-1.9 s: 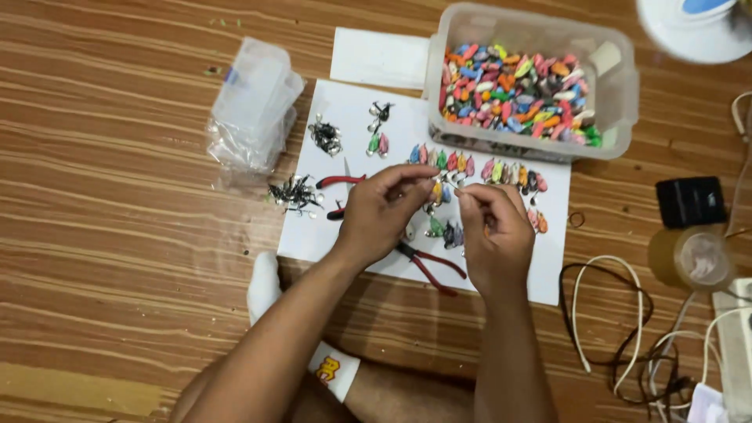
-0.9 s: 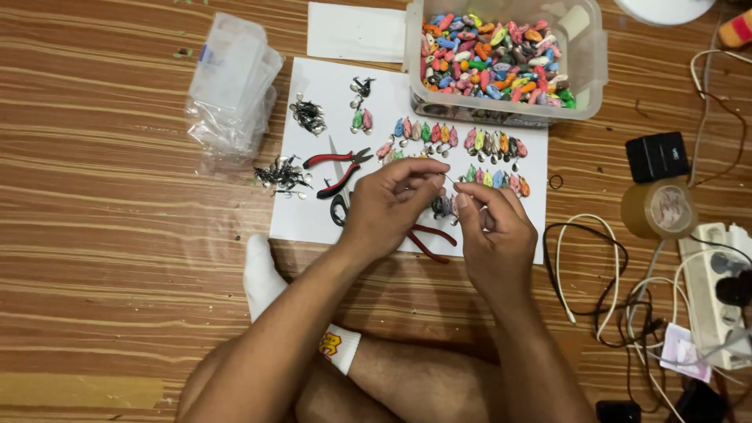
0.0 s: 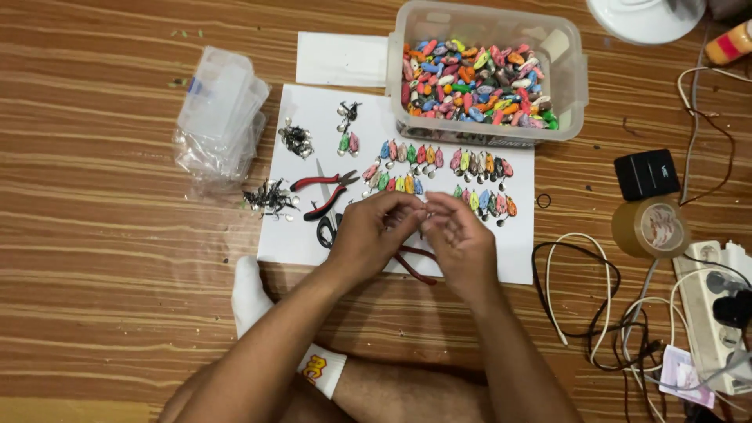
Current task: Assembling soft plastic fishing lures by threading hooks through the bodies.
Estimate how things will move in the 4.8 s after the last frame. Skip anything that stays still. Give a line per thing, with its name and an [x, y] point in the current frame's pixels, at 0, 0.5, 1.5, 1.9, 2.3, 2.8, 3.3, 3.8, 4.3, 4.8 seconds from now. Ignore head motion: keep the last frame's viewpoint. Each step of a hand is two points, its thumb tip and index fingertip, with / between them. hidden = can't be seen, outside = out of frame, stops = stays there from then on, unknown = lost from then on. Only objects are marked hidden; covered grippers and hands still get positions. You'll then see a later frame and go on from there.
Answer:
pink soft plastic lure body: hidden hidden [377, 222] [378, 220] [378, 218] [378, 216] [430, 192] [406, 174] [423, 194] [424, 199]
thin metal threading wire: [425, 206] [434, 218] [428, 217] [422, 214] [471, 214] [461, 208] [449, 202] [426, 202] [434, 212] [433, 214]
left hand: [421, 219]/[421, 209] [430, 224]/[432, 212] [419, 220]/[422, 214] [418, 221]/[417, 215] [393, 204]/[391, 191] [389, 220]/[384, 212] [411, 184]/[430, 169] [388, 170]/[411, 154] [408, 187]/[430, 176] [409, 185]/[430, 174]
right hand: [426, 221]/[429, 194] [431, 235]/[428, 207] [434, 224]/[429, 213] [432, 223]/[425, 212] [484, 219]/[489, 211] [495, 194]/[500, 186] [450, 216]/[456, 203] [435, 226]/[439, 214] [433, 224]/[441, 215] [434, 220]/[441, 212]

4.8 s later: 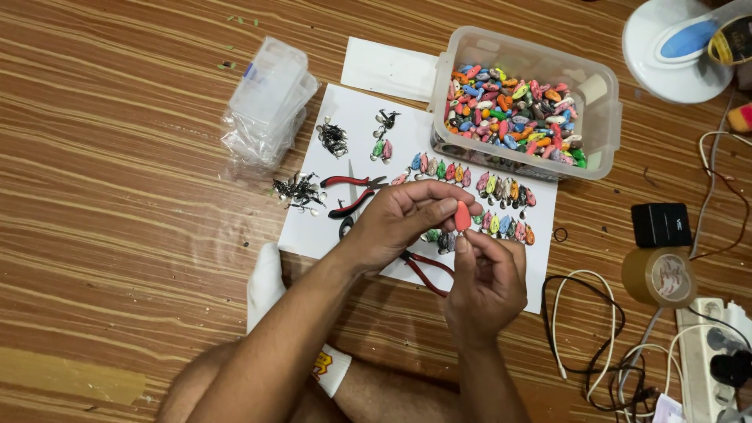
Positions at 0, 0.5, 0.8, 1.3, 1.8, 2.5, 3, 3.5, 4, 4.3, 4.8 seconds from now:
pink soft plastic lure body: [462, 217] [463, 225] [459, 230] [451, 221] [459, 227] [453, 216] [460, 218] [459, 228] [458, 237] stops
left hand: [450, 202]/[469, 195] [455, 211]/[472, 205] [450, 212]/[467, 210] [442, 219]/[455, 207] [464, 248]/[459, 217] [468, 231]/[449, 196] [456, 222]/[467, 208] [434, 224]/[443, 219] [455, 241]/[460, 227] [459, 240]/[463, 229] [463, 244]/[465, 238]
right hand: [464, 240]/[471, 232] [466, 245]/[468, 240] [461, 247]/[463, 244] [450, 244]/[457, 233] [439, 250]/[447, 245] [438, 245]/[443, 238] [474, 231]/[477, 210] [521, 220]/[549, 208] [467, 245]/[467, 234] [474, 242]/[474, 236] [479, 246]/[474, 242]

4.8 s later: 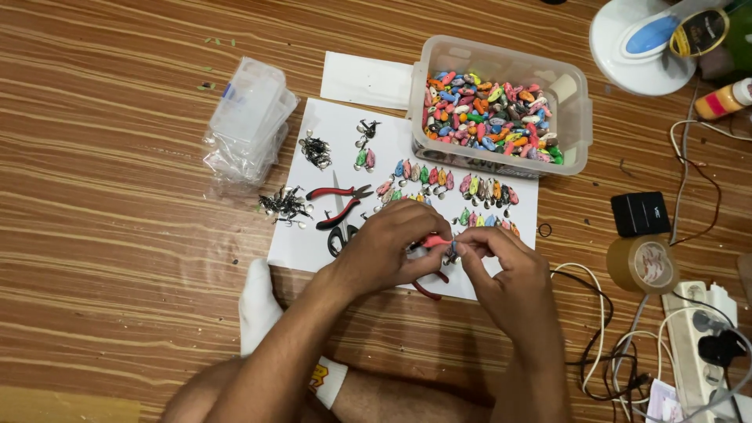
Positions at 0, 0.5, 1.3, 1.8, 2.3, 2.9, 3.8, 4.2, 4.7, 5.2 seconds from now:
pink soft plastic lure body: [435, 242] [432, 244] [430, 241] [456, 228] [458, 232] [449, 231] [459, 234] [454, 239] [453, 230] [453, 232]
thin metal threading wire: [454, 242] [453, 246] [456, 244] hidden hidden hidden hidden hidden [471, 229] hidden
dark metal fishing hook: [416, 246] [411, 245] [416, 240] [442, 225] [448, 228] [447, 229] [445, 231] [442, 237] hidden hidden
left hand: [442, 245]/[443, 239] [439, 252]/[443, 246] [436, 246]/[439, 241] [431, 226]/[435, 218] [431, 224]/[444, 227] [430, 234]/[438, 233] [436, 247]/[432, 222] [436, 233]/[445, 225] [428, 222]/[430, 228] [434, 233]/[444, 224]
right hand: [459, 246]/[453, 243] [456, 246]/[458, 251] [462, 247]/[465, 248] [468, 232]/[465, 222] [458, 235]/[456, 225] [458, 235]/[451, 236] [458, 238]/[461, 229] [455, 245]/[460, 232] [477, 235]/[478, 234] [472, 239]/[469, 232]

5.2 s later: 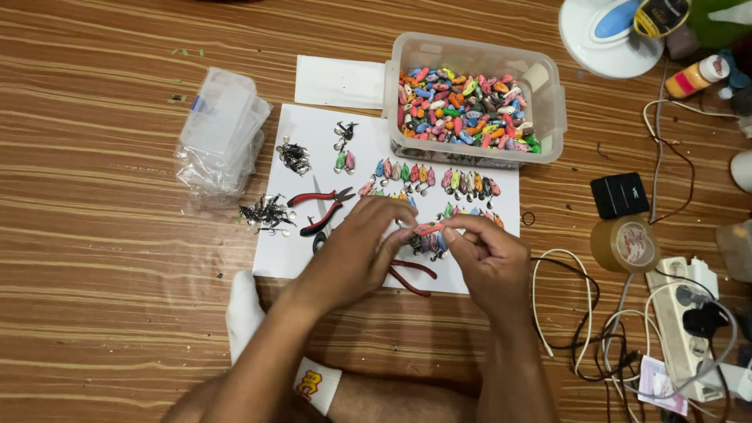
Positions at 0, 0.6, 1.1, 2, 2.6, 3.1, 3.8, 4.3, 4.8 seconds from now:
pink soft plastic lure body: [429, 228] [422, 257] [416, 251] [410, 247] [408, 252] [401, 248] [401, 247] [403, 251] [404, 261]
left hand: [408, 231]/[418, 221] [423, 253]/[433, 242] [418, 243]/[424, 242] [419, 232]/[419, 232] [415, 232]/[422, 239] [406, 231]/[411, 240] [406, 231]/[411, 240] [405, 233]/[408, 242] [411, 248]/[409, 254]
right hand: [449, 234]/[445, 227] [437, 244]/[434, 240] [441, 250]/[438, 248] [441, 237]/[436, 233] [437, 232]/[432, 227] [429, 236]/[426, 231] [427, 238]/[425, 234] [429, 238]/[424, 235] [423, 244]/[422, 240]

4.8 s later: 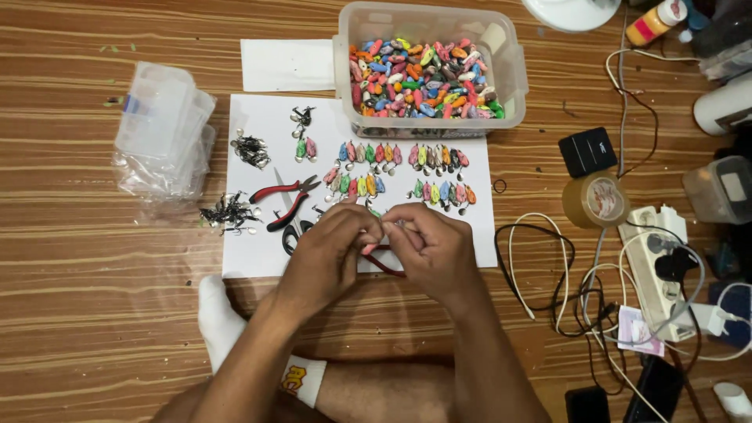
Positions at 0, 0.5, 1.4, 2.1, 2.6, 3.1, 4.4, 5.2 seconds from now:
pink soft plastic lure body: [369, 248] [376, 240] [389, 226] [392, 232] [375, 212] [370, 196] [380, 231] [387, 225]
left hand: [376, 233]/[375, 240] [377, 229]/[383, 223] [379, 228]/[381, 221] [390, 231]/[384, 213] [374, 219]/[368, 205] [365, 200]/[359, 189] [366, 226]/[381, 212] [368, 226]/[382, 208]
right hand: [389, 227]/[387, 224] [393, 222]/[389, 213] [402, 210]/[396, 203] [400, 213]/[387, 207] [493, 199]/[484, 179] [383, 216]/[381, 216] [397, 223]/[396, 222] [397, 232]/[401, 216]

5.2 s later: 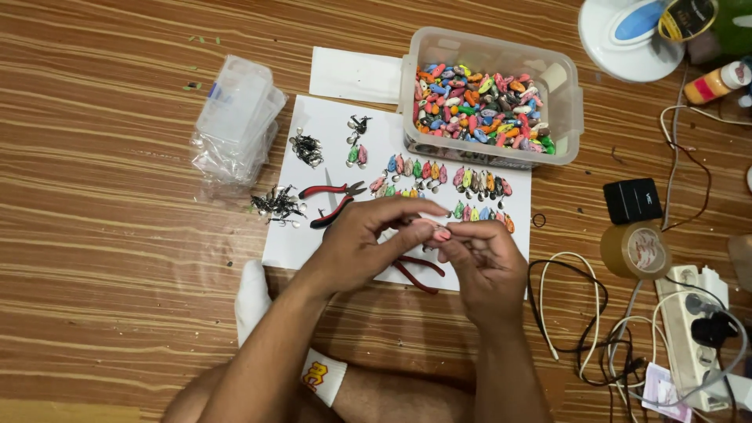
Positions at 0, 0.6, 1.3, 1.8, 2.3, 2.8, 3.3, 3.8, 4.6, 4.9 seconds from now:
pink soft plastic lure body: [439, 233] [434, 228] [432, 225] [431, 224] [428, 224] [385, 191] [374, 204] [382, 211] [394, 242] [393, 247]
red-handled long-nose pliers: [411, 269] [411, 269] [411, 269] [411, 269] [411, 269] [411, 269] [394, 256] [410, 264] [431, 272] [426, 270]
left hand: [426, 230]/[441, 215] [429, 233]/[439, 215] [420, 225]/[429, 202] [422, 223]/[431, 202] [416, 216]/[433, 202] [395, 214]/[390, 174] [383, 224]/[384, 193] [387, 230]/[389, 196] [398, 258]/[398, 241] [400, 265]/[397, 249]
right hand: [445, 241]/[450, 226] [445, 240]/[455, 223] [436, 247]/[453, 232] [429, 246]/[448, 237] [426, 246]/[449, 236] [412, 233]/[400, 219] [407, 269]/[412, 252] [422, 271]/[426, 262] [451, 279]/[440, 257] [452, 276]/[438, 257]

